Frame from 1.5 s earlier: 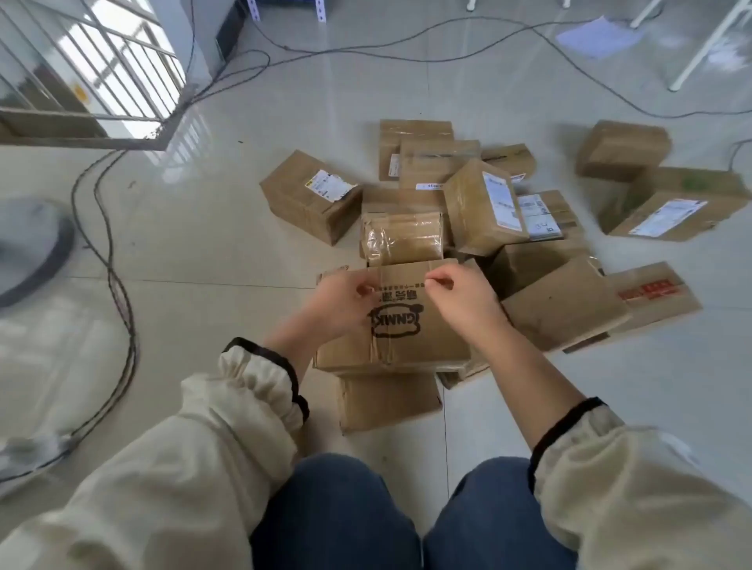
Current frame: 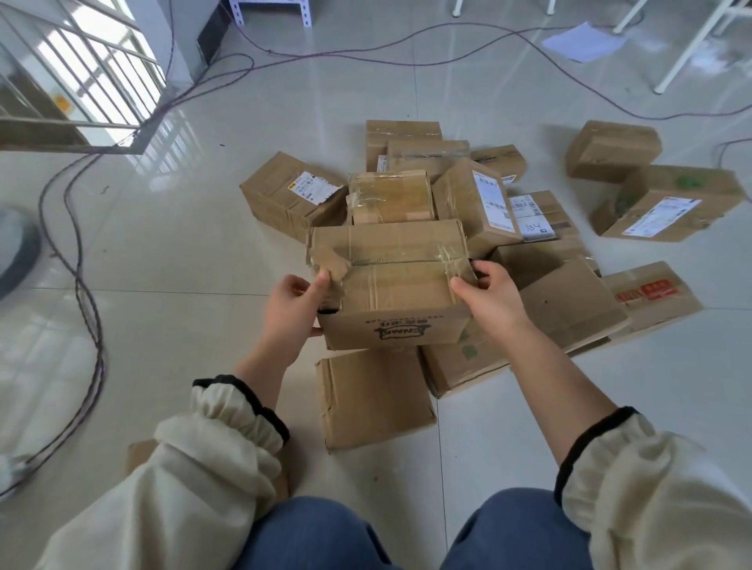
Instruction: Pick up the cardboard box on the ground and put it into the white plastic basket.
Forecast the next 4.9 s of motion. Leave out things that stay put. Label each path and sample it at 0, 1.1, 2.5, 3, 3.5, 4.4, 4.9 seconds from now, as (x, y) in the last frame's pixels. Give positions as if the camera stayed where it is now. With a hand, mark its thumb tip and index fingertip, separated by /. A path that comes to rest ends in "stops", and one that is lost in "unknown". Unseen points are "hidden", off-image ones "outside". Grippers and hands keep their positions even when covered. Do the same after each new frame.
cardboard box with black logo and bold 7786 label: (390, 282) (393, 313) (368, 326) (383, 326) hidden hidden hidden
left hand: (321, 266)/(318, 288) (330, 293)/(329, 298) (321, 300)/(332, 299) (323, 290)/(337, 294) unknown
right hand: (453, 275)/(462, 260) (455, 303)/(447, 300) (402, 323)/(418, 312) (419, 283)/(401, 286) unknown

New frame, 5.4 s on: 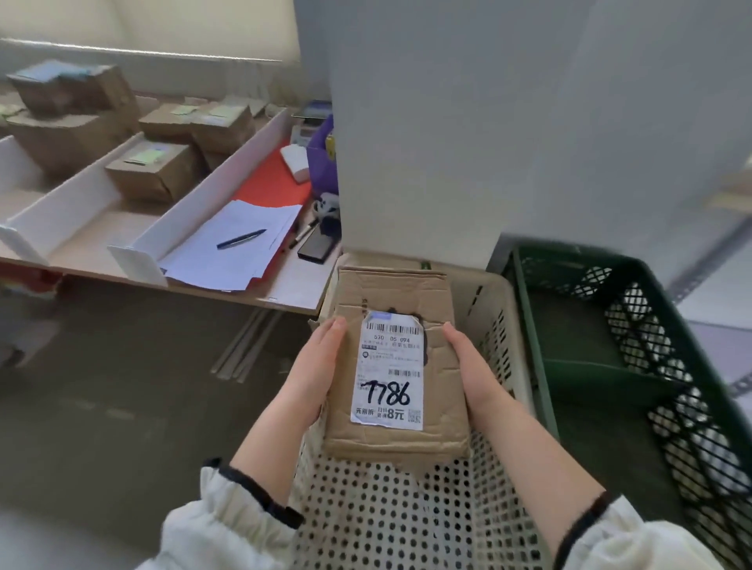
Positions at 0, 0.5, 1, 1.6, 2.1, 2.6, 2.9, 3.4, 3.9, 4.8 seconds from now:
cardboard box with black logo and bold 7786 label: (394, 362) (404, 357) (393, 376) (396, 378) (380, 367) (364, 365) (375, 367) (369, 368) (369, 368) hidden
left hand: (340, 317)/(347, 318) (365, 310)/(369, 323) (368, 339)/(363, 347) (365, 361)/(343, 368) (369, 370)/(372, 395) (358, 368)/(358, 396) (363, 362)/(364, 392) (344, 289)/(329, 289) (181, 362)/(160, 366) unknown
right hand: (438, 325)/(424, 338) (432, 314)/(432, 323) (411, 340)/(419, 348) (424, 338)/(434, 337) (408, 329)/(404, 329) (395, 327)/(393, 328) (400, 321)/(409, 314) (385, 272)/(393, 262) (240, 325)/(250, 307) unknown

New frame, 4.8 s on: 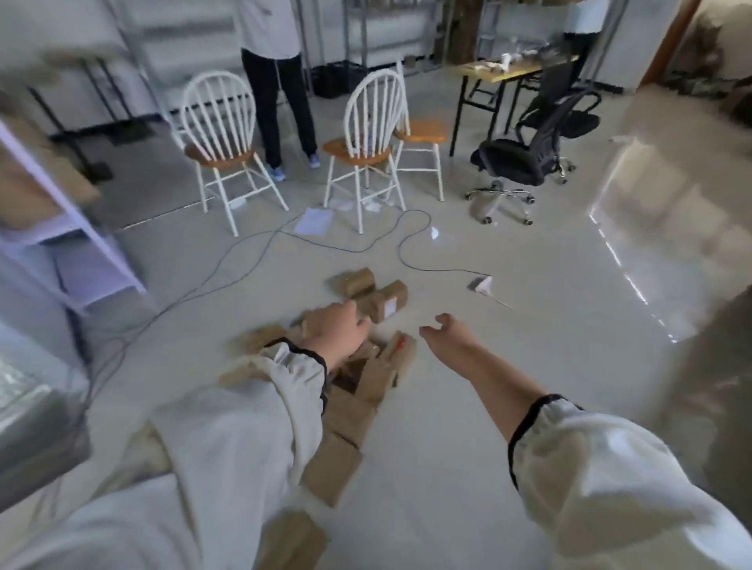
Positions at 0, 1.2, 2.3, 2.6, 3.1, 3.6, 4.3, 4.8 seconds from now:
small flat cardboard box with blue-and-white scribbled label: hidden (319, 466) (322, 476) (308, 485) (294, 462) (298, 467) (306, 472) (306, 473)
left hand: (364, 314)/(350, 313) (283, 466)/(276, 470) (297, 486)/(290, 478) (284, 491)/(275, 491) (264, 463)/(266, 473) (258, 475)/(269, 480) (287, 491)/(282, 488) (264, 481)/(270, 459)
right hand: (424, 328)/(437, 315) (304, 451)/(308, 443) (318, 450)/(321, 448) (311, 453)/(318, 452) (300, 431)/(308, 436) (305, 431)/(307, 447) (324, 458)/(317, 441) (335, 464)/(340, 465)

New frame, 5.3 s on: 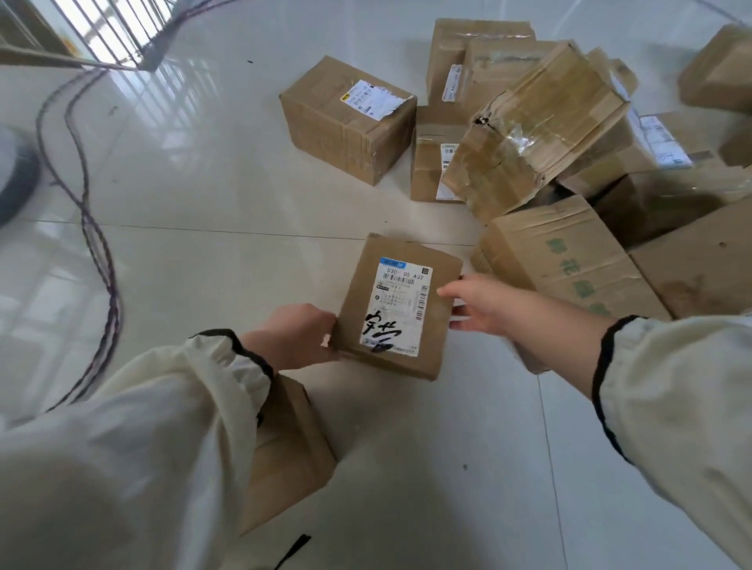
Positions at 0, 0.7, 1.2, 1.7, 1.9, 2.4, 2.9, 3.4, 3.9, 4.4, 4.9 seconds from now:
small flat cardboard box with blue-and-white scribbled label: (397, 306) (398, 302) outside hidden hidden hidden hidden hidden hidden hidden hidden
left hand: (340, 349)/(330, 333) (357, 271)/(359, 279) outside unknown
right hand: (437, 301)/(432, 291) (436, 293)/(431, 302) outside unknown

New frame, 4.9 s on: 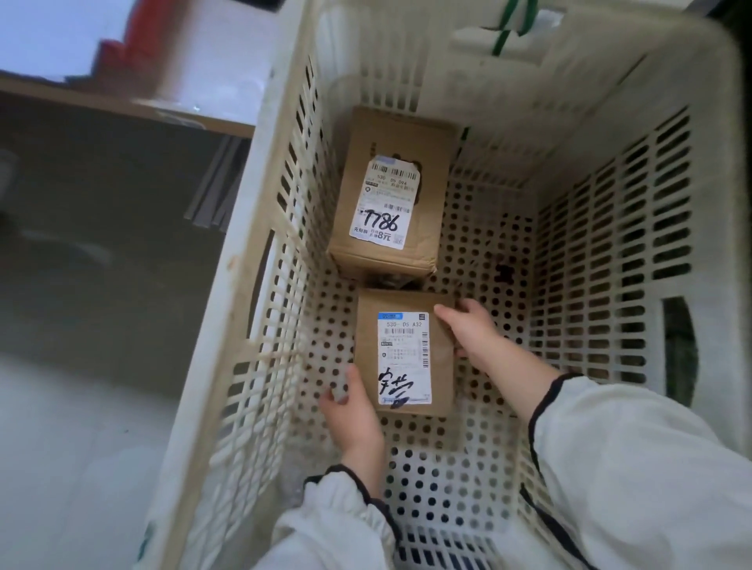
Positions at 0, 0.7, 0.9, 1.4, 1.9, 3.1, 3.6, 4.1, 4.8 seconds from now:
small flat cardboard box with blue-and-white scribbled label: (405, 353) (362, 331) (363, 330) (357, 335) (348, 365) hidden hidden hidden hidden
left hand: (351, 369)/(332, 391) (317, 346)/(329, 368) (313, 348)/(325, 370) (310, 355)/(326, 369) (333, 380)/(346, 381) unknown
right hand: (435, 303)/(456, 299) (392, 303)/(406, 305) (390, 301)/(411, 292) (385, 301)/(405, 284) (399, 327)/(399, 327) unknown

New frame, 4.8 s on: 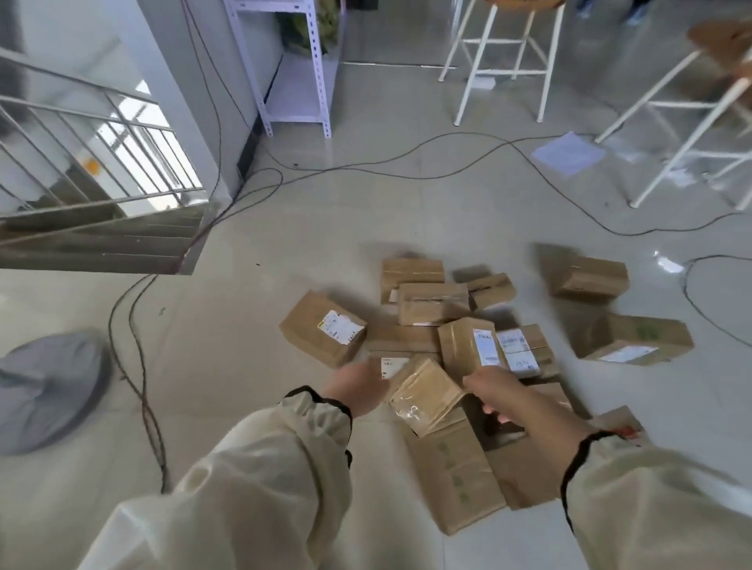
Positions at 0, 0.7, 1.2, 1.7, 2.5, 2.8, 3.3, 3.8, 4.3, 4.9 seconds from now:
tape-wrapped cardboard box with blue-underlined 7786 label: (424, 396) (419, 406) (404, 387) (405, 375) (405, 390) (408, 398) (402, 358) (409, 355) (404, 380) (409, 378)
left hand: (383, 381)/(382, 393) (417, 358)/(410, 375) (394, 370)/(401, 372) (386, 366)/(395, 366) (381, 324)/(386, 348) (384, 346)/(372, 368) (367, 357)/(364, 370) (407, 380)/(396, 382) (372, 356)/(392, 363) (373, 354)/(403, 357)
right hand: (466, 376)/(469, 388) (442, 385)/(434, 391) (425, 364)/(418, 349) (428, 367)/(414, 373) (429, 369)/(410, 382) (440, 370)/(417, 380) (440, 353)/(435, 350) (423, 358)/(434, 352) (429, 367)/(416, 374) (438, 369)/(424, 369)

